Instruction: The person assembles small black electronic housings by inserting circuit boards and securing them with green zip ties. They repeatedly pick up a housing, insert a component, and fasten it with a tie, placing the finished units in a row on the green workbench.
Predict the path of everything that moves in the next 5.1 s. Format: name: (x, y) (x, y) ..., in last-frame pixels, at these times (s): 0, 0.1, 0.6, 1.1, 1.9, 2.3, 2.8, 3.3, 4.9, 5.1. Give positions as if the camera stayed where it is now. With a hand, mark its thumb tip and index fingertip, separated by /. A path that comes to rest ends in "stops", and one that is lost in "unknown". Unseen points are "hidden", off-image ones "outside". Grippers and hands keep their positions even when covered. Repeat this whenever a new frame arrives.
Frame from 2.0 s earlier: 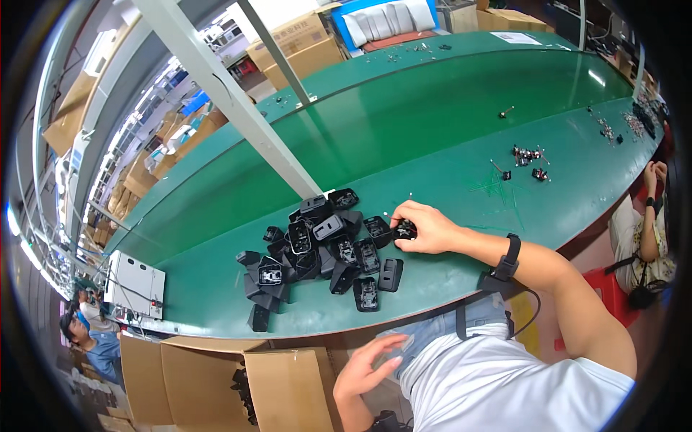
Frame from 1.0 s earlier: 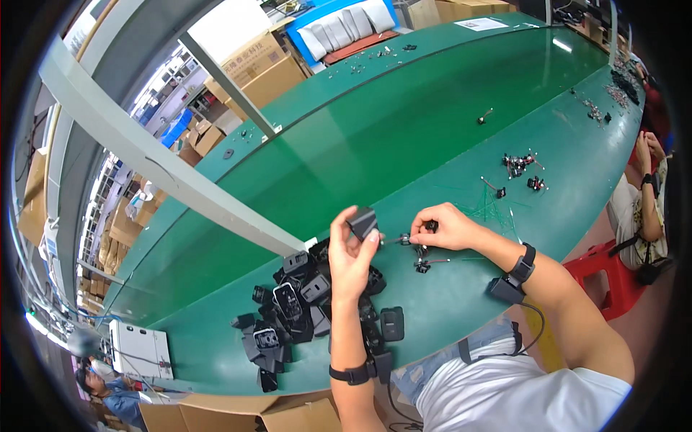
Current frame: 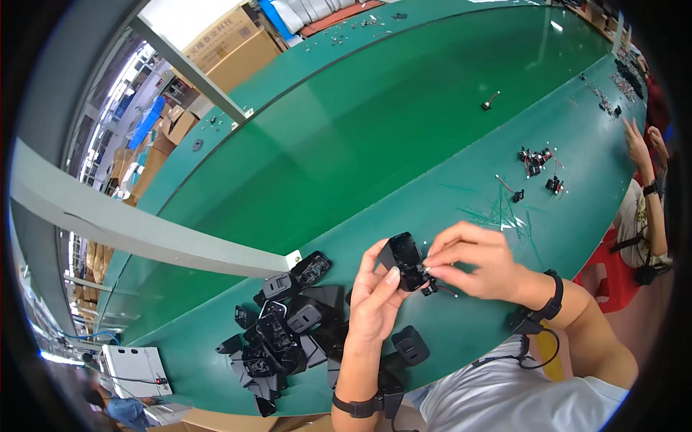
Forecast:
black plastic housing: (402, 259) (410, 260) (421, 259) (403, 263) (382, 165) (371, 179) stops
black plastic housing: (362, 298) (362, 298) (362, 298) (362, 298) (362, 298) (371, 289) (376, 278) (369, 276) (411, 273) (406, 275)
small circuit board with wires: (404, 249) (404, 249) (404, 249) (404, 249) (404, 249) (404, 249) (395, 253) hidden (427, 272) (432, 266)
left hand: (394, 269)/(389, 238) (402, 272)/(397, 239) (412, 271)/(405, 238) (409, 265)/(396, 241) (385, 303)/(345, 268) (378, 304)/(358, 268) (386, 291)/(371, 253) (386, 281)/(360, 250) (428, 280)/(398, 236) (423, 288)/(395, 236)
right hand: (433, 269)/(430, 261) (432, 275)/(431, 267) (429, 278)/(428, 269) (426, 292)/(418, 275) (391, 182)/(384, 170) (408, 243)/(402, 229) (402, 257)/(395, 251) (394, 255)/(391, 249) (432, 271)/(428, 266) (439, 263)/(434, 257)

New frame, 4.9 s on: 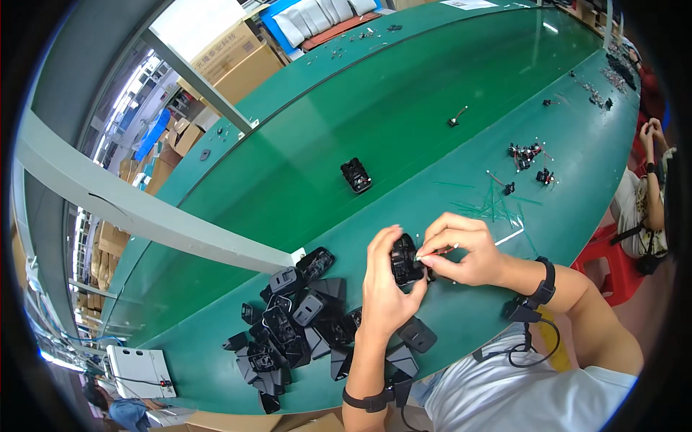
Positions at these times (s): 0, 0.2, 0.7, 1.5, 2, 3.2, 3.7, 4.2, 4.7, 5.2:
black plastic housing: (405, 260) (401, 262) (405, 282) (411, 285) (405, 285) (404, 289) (403, 287) (404, 285) (409, 293) (409, 292)
small circuit board with wires: (421, 259) (424, 252) (420, 285) (427, 280) (421, 281) (415, 296) (418, 292) (420, 292) (421, 301) hidden
left hand: (424, 270)/(393, 227) (419, 278)/(389, 227) (398, 300)/(407, 258) (400, 303)/(411, 272) (396, 300)/(408, 270) (391, 309)/(400, 226) (397, 304)/(396, 224) (398, 304)/(397, 224) (395, 309)/(410, 233) (396, 311)/(416, 239)
right hand: (426, 259)/(421, 254) (431, 251)/(426, 244) (428, 283)/(424, 279) (435, 290)/(438, 286) (430, 283)/(432, 277) (424, 294)/(421, 292) (426, 287)/(422, 287) (428, 292)/(428, 286) (430, 296)/(430, 291) (428, 303)/(425, 295)

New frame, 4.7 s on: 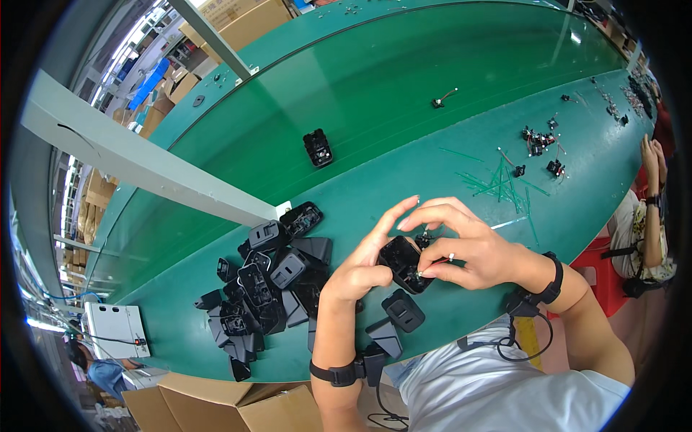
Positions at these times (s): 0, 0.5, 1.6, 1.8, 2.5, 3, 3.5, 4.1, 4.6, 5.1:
black plastic housing: (405, 265) (407, 264) (395, 239) (353, 199) (332, 144) stops
black plastic housing: (385, 337) (385, 337) (385, 337) (385, 337) (387, 321) (411, 273) (415, 233) (417, 229) (425, 223) (423, 228)
small circuit board with wires: (437, 104) (437, 104) (437, 104) (437, 104) (420, 113) (427, 117) (424, 209) (430, 240) (429, 240) hidden
left hand: (386, 281)/(410, 199) (387, 283)/(416, 207) (380, 214)/(363, 167) (346, 238)/(313, 199) (413, 318)/(398, 296) (430, 272)/(399, 242) (430, 239)/(400, 188) (428, 251)/(401, 197) (436, 255)/(407, 192) (448, 256)/(415, 201)
right hand: (426, 272)/(427, 266) (422, 279)/(421, 270) (429, 237)/(414, 240) (388, 211)/(380, 199) (419, 123)/(404, 112) (414, 114)/(416, 113) (423, 204)/(414, 195) (433, 245)/(433, 235) (435, 250)/(432, 239) (447, 244)/(441, 246)

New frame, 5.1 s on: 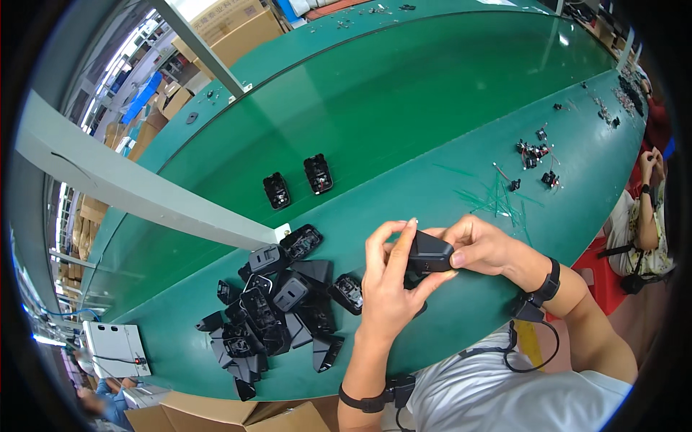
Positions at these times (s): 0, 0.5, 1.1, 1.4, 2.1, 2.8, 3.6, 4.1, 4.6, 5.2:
black plastic housing: (429, 253) (426, 256) (364, 146) (322, 173) stops
black plastic housing: (416, 297) (416, 297) (416, 297) (416, 297) (404, 255) (412, 248) (412, 254) (409, 253) (401, 250) (402, 257)
small circuit board with wires: (423, 261) (423, 261) (423, 261) (423, 261) (428, 228) (430, 233) (428, 252) hidden hidden hidden
left hand: (448, 271)/(415, 221) (447, 270)/(410, 224) (433, 304)/(411, 272) (415, 311)/(403, 271) (422, 271)/(394, 242) (416, 271)/(402, 217) (406, 248)/(400, 220) (398, 256)/(395, 234) (377, 251)/(375, 228) (383, 255)/(375, 232)
right hand: (447, 261)/(442, 263) (446, 252)/(438, 260) (372, 171)/(368, 153) (430, 227)/(425, 203) (429, 240)/(422, 228) (439, 242)/(437, 231) (436, 264)/(432, 261) (418, 276)/(419, 270) (407, 287)/(397, 269) (400, 297)/(393, 281)

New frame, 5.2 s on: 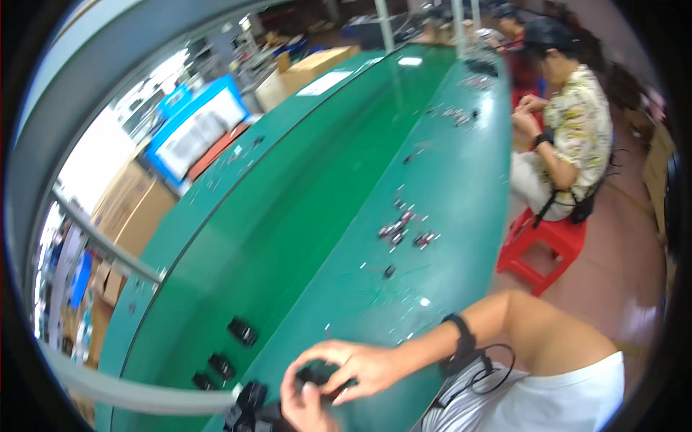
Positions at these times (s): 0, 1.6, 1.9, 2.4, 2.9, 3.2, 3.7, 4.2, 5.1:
black plastic housing: (315, 380) (322, 380) (291, 346) (269, 285) (251, 308) stops
black plastic housing: (303, 415) (303, 415) (303, 415) (303, 415) (303, 415) (303, 415) (315, 412) (334, 369) (333, 371)
small circuit board with wires: hidden hidden (331, 354) (331, 354) (331, 354) (333, 350) (340, 333) (332, 355) (337, 376)
left hand: (308, 381)/(297, 366) (297, 380)/(283, 365) (303, 425)/(281, 402) unknown
right hand: (339, 403)/(326, 395) (331, 398)/(320, 387) (305, 357)/(295, 348) (289, 282)/(284, 273) (321, 320)/(334, 311) (339, 356)/(343, 335) (347, 335)/(335, 330) (342, 348)/(335, 345) (355, 368)/(347, 367)

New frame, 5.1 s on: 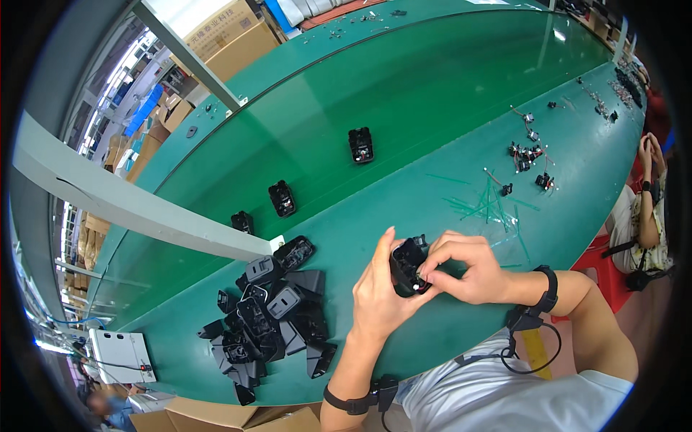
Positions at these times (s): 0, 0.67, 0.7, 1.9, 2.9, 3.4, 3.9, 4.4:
black plastic housing: (409, 268) (405, 276) (409, 279) (416, 279) (372, 143) (377, 137) stops
black plastic housing: (319, 359) (319, 359) (319, 359) (319, 359) (319, 359) (334, 359) (374, 327) (402, 262)
small circuit board with wires: hidden (418, 239) (418, 239) (418, 239) (418, 239) (425, 236) (414, 258) (421, 267)
left hand: (435, 278)/(390, 228) (437, 281)/(396, 244) (440, 283)/(398, 245) (444, 282)/(409, 229) outside/(375, 431) (350, 366)/(332, 347) (390, 338)/(357, 311) (417, 281)/(395, 245)
right hand: (429, 277)/(424, 271) (434, 302)/(418, 286) (436, 304)/(419, 288) (442, 254)/(431, 266) (398, 149)/(389, 135) (424, 244)/(416, 238) (414, 260)/(407, 255) (428, 268)/(420, 259)

